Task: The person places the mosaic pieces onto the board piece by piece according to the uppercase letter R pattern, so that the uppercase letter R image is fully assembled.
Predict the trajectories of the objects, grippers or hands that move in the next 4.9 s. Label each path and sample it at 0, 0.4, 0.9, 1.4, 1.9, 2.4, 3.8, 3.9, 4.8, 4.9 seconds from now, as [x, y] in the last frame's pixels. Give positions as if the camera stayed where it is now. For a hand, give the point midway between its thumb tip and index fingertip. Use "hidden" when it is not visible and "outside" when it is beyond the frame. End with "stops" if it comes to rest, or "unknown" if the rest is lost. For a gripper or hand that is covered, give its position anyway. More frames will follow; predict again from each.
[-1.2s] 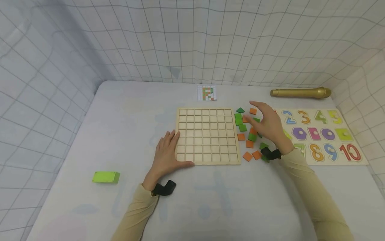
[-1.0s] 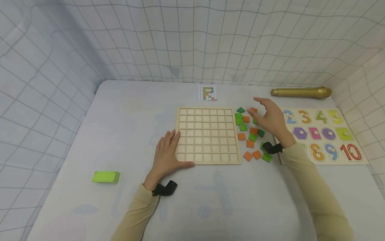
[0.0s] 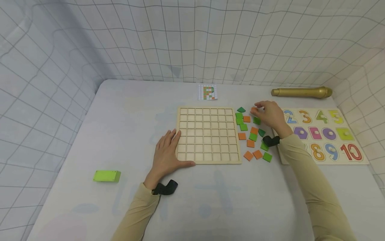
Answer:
orange square tile: [254, 110] [254, 110] [254, 111] [240, 107] [212, 110] [200, 116] stops
right hand: [247, 109] [248, 112] [248, 111] [235, 107] [206, 110] [194, 116] [195, 115] [198, 111] [245, 102] [248, 104]

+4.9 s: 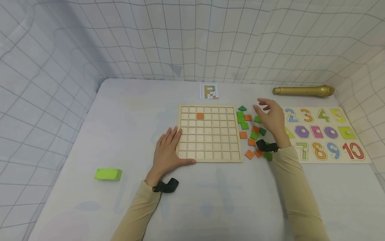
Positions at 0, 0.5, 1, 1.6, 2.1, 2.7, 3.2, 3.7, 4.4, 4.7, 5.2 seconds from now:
green square tile: [257, 120] [257, 120] [257, 120] [255, 118] [233, 109] [205, 116] [200, 122] stops
right hand: [249, 103] [252, 112] [252, 120] [250, 117] [229, 109] [201, 116] [195, 121] [196, 122] [195, 123] [199, 118] [224, 104]

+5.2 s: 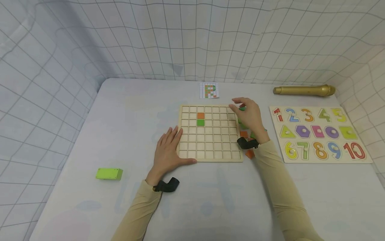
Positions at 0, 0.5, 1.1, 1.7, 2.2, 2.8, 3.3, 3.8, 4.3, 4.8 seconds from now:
orange square tile: [248, 117] [248, 117] [248, 117] [249, 118] [248, 116] [216, 120] [203, 127] stops
right hand: [225, 104] [241, 105] [241, 116] [242, 118] [241, 117] [211, 121] [197, 127] stops

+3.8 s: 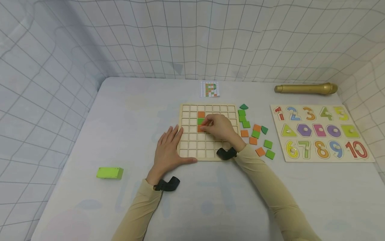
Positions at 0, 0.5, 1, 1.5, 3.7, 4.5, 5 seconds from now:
green square tile: [246, 125] [246, 125] [246, 125] [246, 125] [246, 125] [240, 122] [211, 128]
right hand: [195, 128] [195, 128] [196, 129] [195, 129] [240, 125] [235, 124] [207, 129]

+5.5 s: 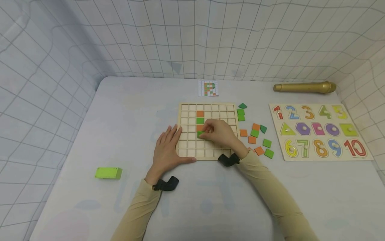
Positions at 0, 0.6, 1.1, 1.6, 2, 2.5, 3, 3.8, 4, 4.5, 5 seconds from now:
orange square tile: [244, 133] [244, 133] [244, 133] [244, 133] [244, 133] [244, 133] [244, 133] [244, 133] [244, 132] [245, 135] [227, 132]
right hand: [195, 135] [195, 135] [195, 136] [196, 136] [203, 127] [225, 117] [234, 121] [237, 131] [237, 132] [238, 135] [222, 133]

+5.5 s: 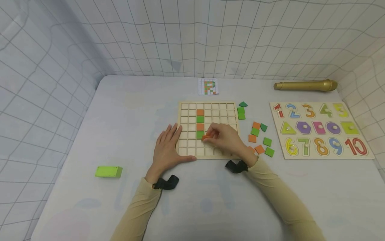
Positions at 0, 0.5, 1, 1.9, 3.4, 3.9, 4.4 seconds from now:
right hand: [200, 139] [194, 143] [195, 142] [195, 141] [236, 113] [238, 116] [238, 117]

